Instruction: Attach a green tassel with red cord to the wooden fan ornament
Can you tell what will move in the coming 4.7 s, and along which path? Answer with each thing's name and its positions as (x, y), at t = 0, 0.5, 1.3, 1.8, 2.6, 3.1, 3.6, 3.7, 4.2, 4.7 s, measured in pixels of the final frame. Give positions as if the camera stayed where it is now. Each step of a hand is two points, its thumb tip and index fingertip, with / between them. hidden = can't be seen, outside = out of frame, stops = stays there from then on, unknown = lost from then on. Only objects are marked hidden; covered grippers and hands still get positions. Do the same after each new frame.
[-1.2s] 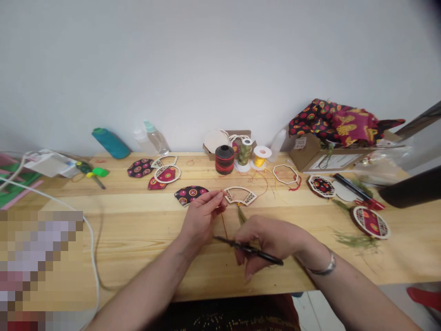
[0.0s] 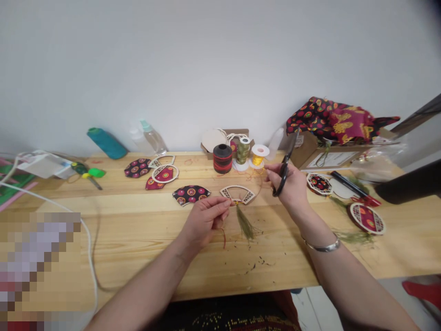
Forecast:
black scissors: (285, 167) (259, 206) (258, 213) (257, 210) (257, 210) (256, 210) (261, 194) (263, 190) (261, 184) (261, 185)
thin red cord: (230, 200) (219, 194) (221, 195) (223, 195) (222, 196) (222, 196) (223, 197) (224, 197) (231, 203) (234, 210)
left hand: (234, 202)/(234, 205) (223, 192)/(223, 193) (226, 195)/(226, 197) (226, 195)/(229, 197) (225, 196)/(227, 198) (224, 196)/(226, 197) (225, 196)/(226, 197) (225, 196)/(226, 197) (235, 203)/(236, 207) (239, 209)/(241, 213)
right hand: (264, 170)/(267, 169) (244, 218)/(258, 216) (241, 224)/(260, 219) (241, 220)/(262, 220) (245, 216)/(264, 223) (241, 220)/(262, 220) (246, 198)/(265, 205) (255, 191)/(272, 198) (245, 197)/(247, 193) (260, 193)/(261, 196)

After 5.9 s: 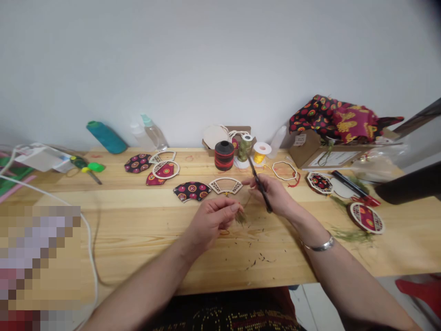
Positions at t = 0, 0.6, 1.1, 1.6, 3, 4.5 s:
black scissors: (260, 185) (253, 190) (255, 190) (254, 204) (257, 187) (258, 187)
thin red cord: (238, 208) (233, 200) (232, 199) (232, 199) (235, 201) (238, 203)
left hand: (240, 206)/(241, 211) (236, 198)/(236, 203) (234, 197)/(234, 201) (233, 194)/(234, 195) (239, 200)/(238, 205) (243, 204)/(238, 214)
right hand: (249, 191)/(249, 190) (238, 206)/(243, 200) (239, 205)/(244, 201) (240, 218)/(245, 214) (239, 203)/(245, 198) (242, 200)/(246, 197)

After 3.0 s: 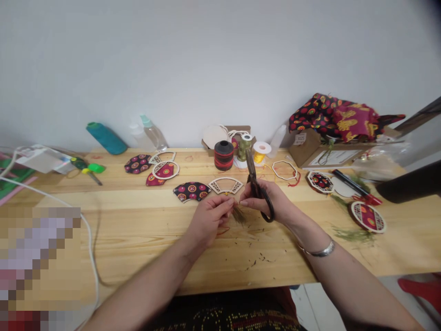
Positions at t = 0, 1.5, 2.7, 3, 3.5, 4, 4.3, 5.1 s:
black scissors: (256, 187) (258, 187) (258, 187) (258, 189) (257, 189) (262, 183) stops
left hand: (239, 200)/(238, 204) (243, 204)/(238, 214) (245, 206)/(239, 215) (246, 207)/(239, 217) (245, 206)/(238, 217) (243, 204)/(244, 209) (244, 207)/(244, 211) (241, 206)/(245, 204)

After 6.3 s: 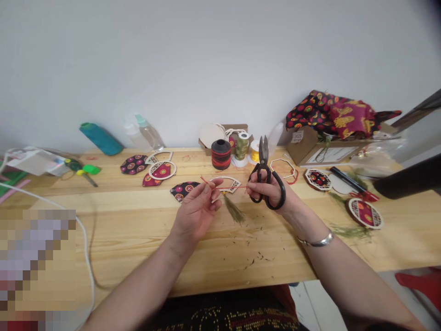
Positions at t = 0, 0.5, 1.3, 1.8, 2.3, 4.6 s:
black scissors: (265, 174) (269, 171) (257, 187) (253, 192) (255, 189) (314, 174)
thin red cord: (227, 188) (228, 183) (241, 203) (238, 204) (235, 200) (226, 196)
left hand: (213, 186)/(213, 185) (207, 183)/(206, 181) (242, 207)/(242, 193) (239, 209)/(243, 209) (235, 204)/(236, 211) (228, 195)/(229, 197)
right hand: (249, 185)/(254, 182) (252, 180)/(258, 176) (241, 201)/(246, 200) (241, 205)/(245, 204) (246, 198)/(248, 197) (285, 172)/(303, 168)

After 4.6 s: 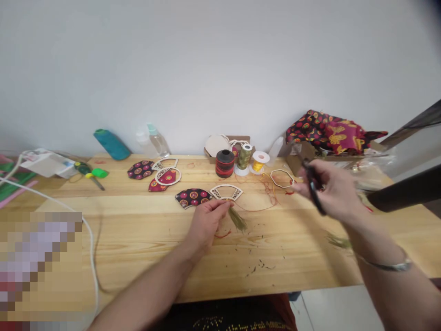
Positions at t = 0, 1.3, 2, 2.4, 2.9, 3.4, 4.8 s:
black scissors: (313, 186) (257, 220) (257, 218) (257, 218) (257, 217) (256, 217) (264, 213)
right hand: (286, 183)/(302, 179) (244, 223)/(259, 228) (244, 223)/(259, 229) (244, 222)/(260, 229) (244, 222)/(260, 228) (244, 222)/(261, 227) (275, 220)/(270, 233)

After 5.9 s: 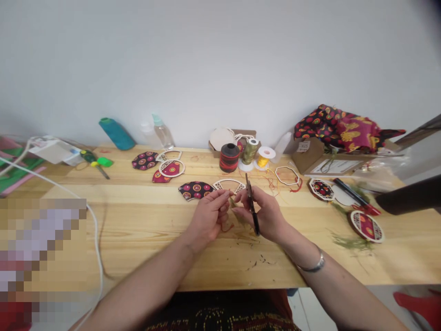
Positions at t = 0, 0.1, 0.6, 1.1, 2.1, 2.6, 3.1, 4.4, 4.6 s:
black scissors: (252, 205) (253, 205) (253, 204) (255, 198) (263, 182) (259, 185) (261, 184) (260, 186) (255, 191)
thin red cord: (230, 196) (231, 196) (234, 197) (237, 199) stops
left hand: (234, 192)/(229, 196) (235, 192)/(230, 197) (238, 195)/(234, 199) (241, 197)/(238, 201) (244, 200)/(242, 206) (245, 202)/(237, 214) (246, 202)/(249, 210) (241, 200)/(241, 197) (242, 200)/(242, 198)
right hand: (234, 210)/(241, 204) (233, 210)/(242, 205) (235, 207)/(241, 205) (238, 206)/(246, 203) (242, 193)/(251, 189) (240, 203)/(245, 195) (241, 201)/(249, 193) (243, 204)/(248, 197) (239, 207)/(244, 202)

